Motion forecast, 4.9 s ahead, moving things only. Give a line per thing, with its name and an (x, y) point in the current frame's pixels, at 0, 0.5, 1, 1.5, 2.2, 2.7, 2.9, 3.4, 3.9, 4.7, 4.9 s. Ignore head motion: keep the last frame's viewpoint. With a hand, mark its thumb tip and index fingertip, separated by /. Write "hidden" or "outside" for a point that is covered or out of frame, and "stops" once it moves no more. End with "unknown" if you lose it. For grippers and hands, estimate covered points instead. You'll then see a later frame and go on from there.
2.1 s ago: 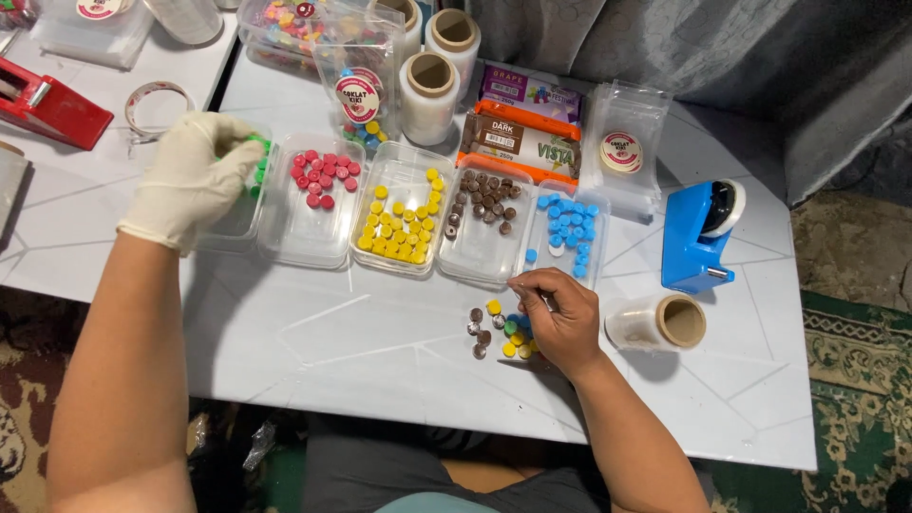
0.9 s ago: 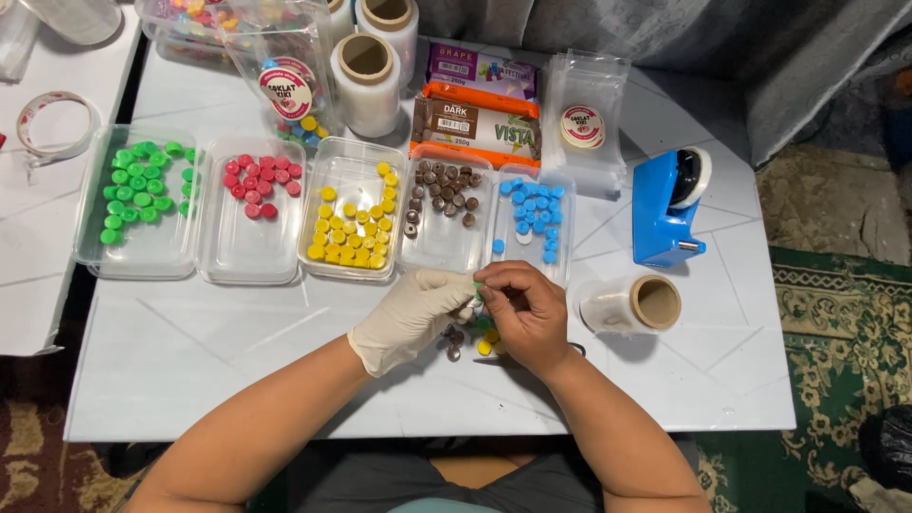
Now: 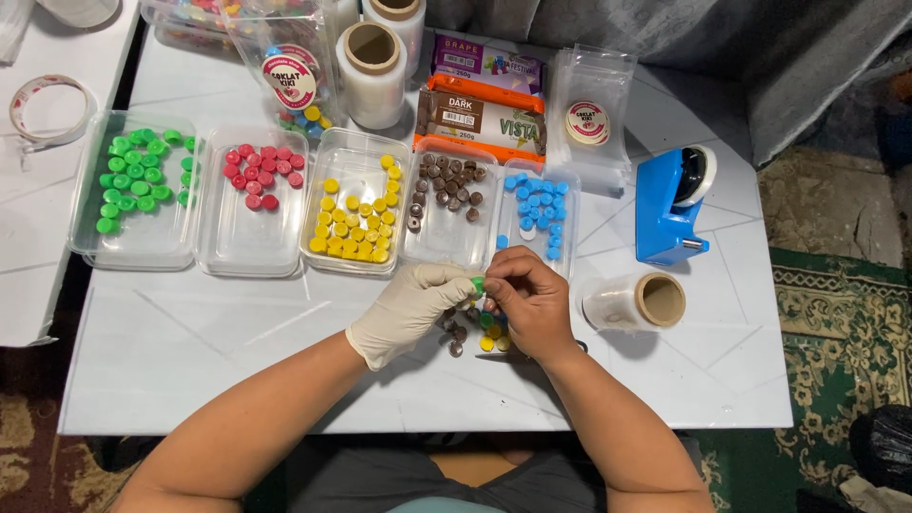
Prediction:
round green candy: (477, 285) (476, 292) (478, 285) (477, 286) (476, 283) (480, 289) (481, 293) (478, 299) (464, 299) stops
left hand: (491, 290)/(497, 284) (488, 290)/(489, 284) (482, 292)/(477, 278) (480, 291)/(474, 273) (476, 283)/(469, 265) (487, 292)/(484, 274) (480, 288)/(475, 268) (476, 290)/(467, 261) (464, 280)/(452, 247) (465, 282)/(439, 242) (454, 282)/(448, 259)
right hand: (488, 277)/(489, 277) (487, 281)/(489, 281) (491, 279)/(492, 279) (489, 281)/(492, 284) (489, 281)/(491, 284) (493, 277)/(492, 278) (492, 279)/(492, 281) (485, 285)/(486, 286) (465, 300)/(478, 291) (462, 305)/(469, 285) (462, 308)/(470, 290)

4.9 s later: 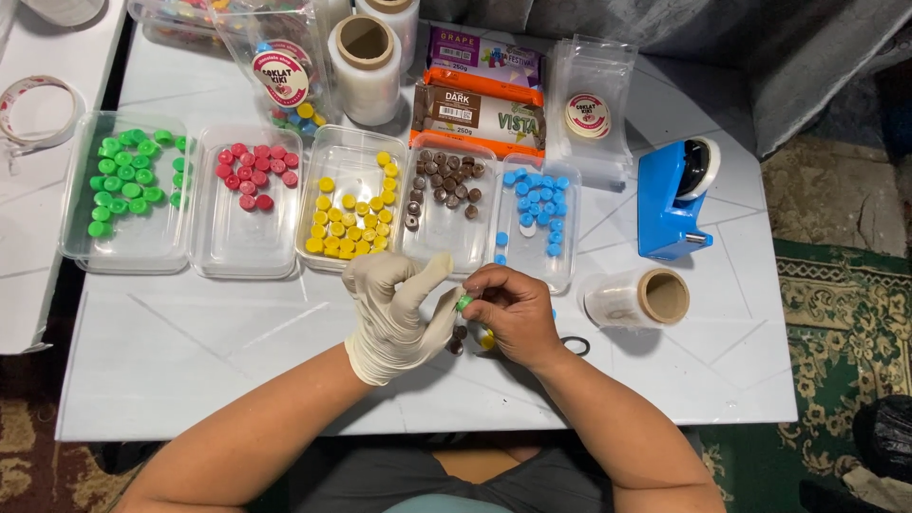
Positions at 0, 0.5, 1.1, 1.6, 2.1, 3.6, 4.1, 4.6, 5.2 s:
round green candy: (465, 304) (482, 282) (464, 285) (449, 286) (455, 275) (459, 284) (465, 297) (468, 287) (470, 277)
left hand: (452, 281)/(446, 259) (465, 287)/(446, 247) (465, 285)/(466, 281) (445, 283)/(443, 292) (456, 275)/(454, 280) (467, 282)/(461, 284) (468, 291)/(457, 306) (474, 297)/(470, 297) (476, 288)/(471, 290)
right hand: (461, 307)/(469, 288) (481, 285)/(495, 281) (469, 291)/(477, 286) (471, 286)/(468, 283) (473, 287)/(467, 280) (482, 297)/(481, 263) (477, 292)/(470, 290) (483, 285)/(475, 283) (478, 289)/(472, 282)

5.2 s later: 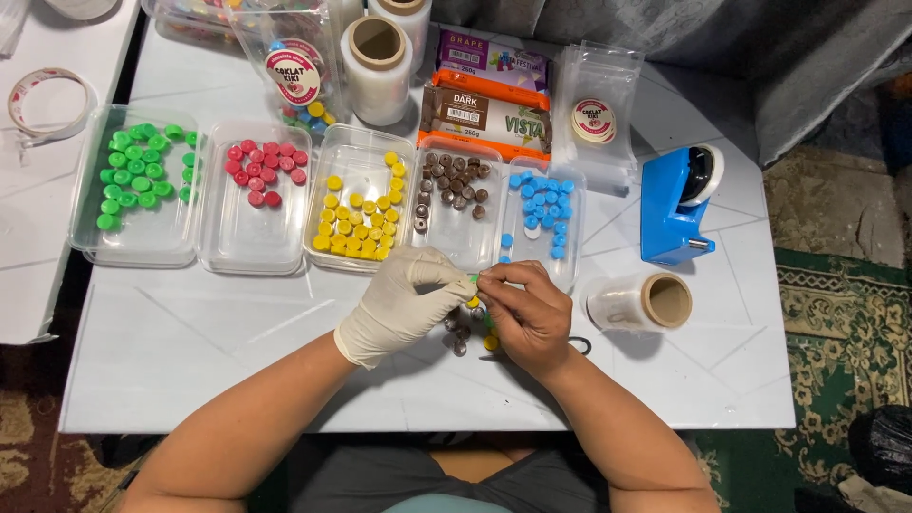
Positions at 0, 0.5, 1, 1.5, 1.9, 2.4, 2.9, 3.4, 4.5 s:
right hand: (483, 290)/(477, 283) (484, 287)/(468, 272) (479, 298)/(473, 287) (480, 296)/(479, 289) (478, 299)/(485, 291) (483, 291)/(482, 285) (486, 287)/(483, 284) (487, 293)/(477, 284) (471, 306)/(471, 289)

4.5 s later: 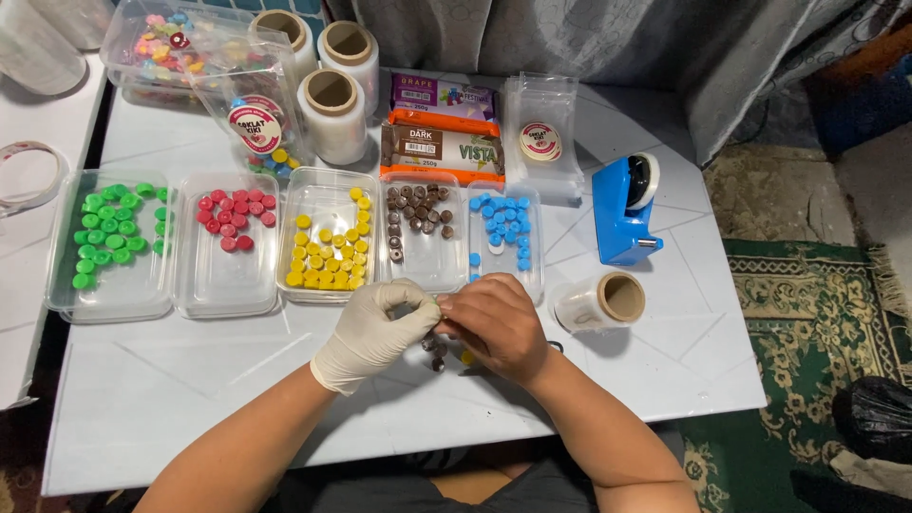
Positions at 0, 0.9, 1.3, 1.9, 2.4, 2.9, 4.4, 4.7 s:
round green candy: hidden (434, 299) (433, 300) (435, 295) (423, 325) (416, 318) (434, 329) (434, 317)
left hand: (442, 312)/(439, 316) (442, 306)/(439, 310) (443, 306)/(440, 310) (444, 302)/(441, 304) (428, 320)/(425, 309) (420, 307)/(418, 304) (448, 334)/(435, 332) (441, 316)/(403, 313)
right hand: (439, 322)/(436, 306) (656, 226)/(639, 228) (668, 236)/(656, 240) (654, 270)/(649, 266) (443, 328)/(433, 268) (439, 320)/(434, 314) (440, 327)/(431, 316) (438, 319)/(427, 311)

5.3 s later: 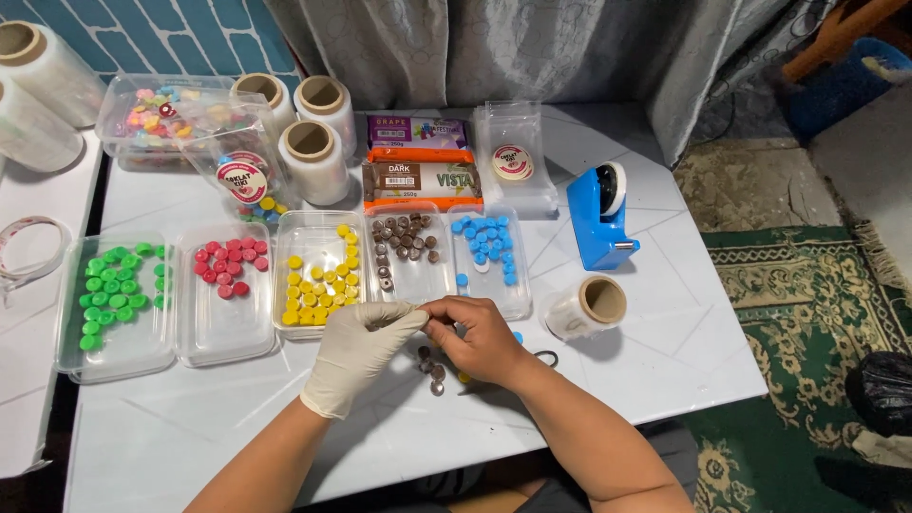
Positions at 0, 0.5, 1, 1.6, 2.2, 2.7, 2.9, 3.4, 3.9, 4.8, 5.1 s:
round green candy: hidden hidden (417, 319) (421, 317) (422, 316) (426, 321) (430, 316) (449, 303) (463, 305) (459, 289) (461, 295)
left hand: (437, 313)/(429, 311) (442, 316)/(438, 326) (423, 308)/(424, 320) (427, 304)/(419, 311) (430, 310)/(427, 316) (430, 308)/(433, 330) (425, 309)/(431, 329) (409, 289)/(428, 312) (411, 288)/(416, 323) (411, 294)/(425, 314) (410, 293)/(425, 314)
right hand: (425, 321)/(415, 318) (426, 320)/(413, 305) (427, 322)/(417, 294) (421, 319)/(415, 306) (425, 317)/(419, 310) (424, 325)/(419, 307) (428, 320)/(424, 303) (455, 294)/(443, 296) (469, 308)/(458, 291) (467, 287)/(436, 281) (462, 293)/(450, 294)

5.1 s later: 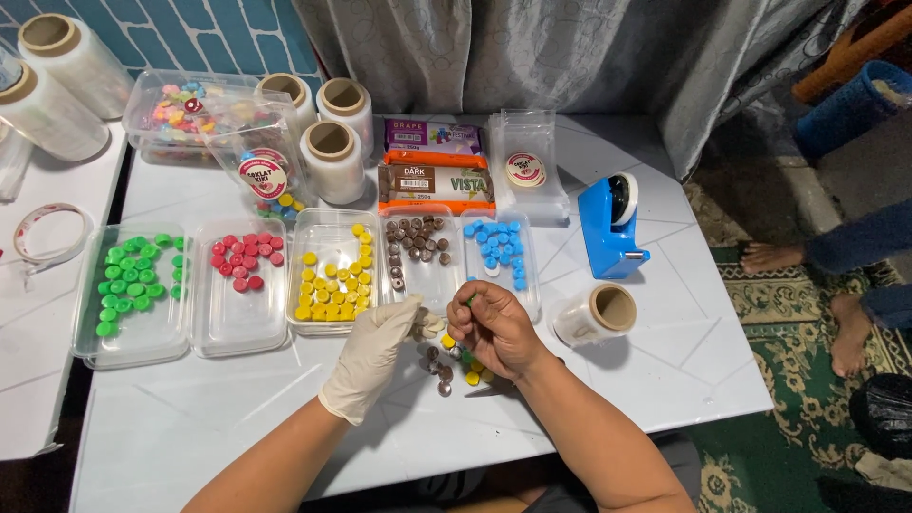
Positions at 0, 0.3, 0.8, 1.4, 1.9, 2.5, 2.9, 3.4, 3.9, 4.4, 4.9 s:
round green candy: (472, 299) (463, 316) (464, 307) (452, 314) (440, 320) (486, 279) (481, 286) (467, 310) (471, 296) (465, 297) (459, 297)
left hand: (423, 295)/(436, 316) (421, 294)/(434, 316) (431, 299)/(439, 321) (436, 302)/(442, 318) (449, 317)/(451, 323) (427, 307)/(433, 317) (432, 312)/(436, 313) (440, 315)/(442, 313) (444, 315)/(445, 316) (447, 321)/(449, 320) (445, 314)/(446, 309)
right hand: (473, 297)/(461, 297) (448, 325)/(446, 311) (459, 308)/(451, 302) (437, 325)/(449, 305) (429, 331)/(432, 300) (480, 286)/(484, 269) (470, 294)/(482, 269) (448, 321)/(465, 305) (471, 299)/(455, 298) (459, 309)/(456, 330) (450, 311)/(454, 277)

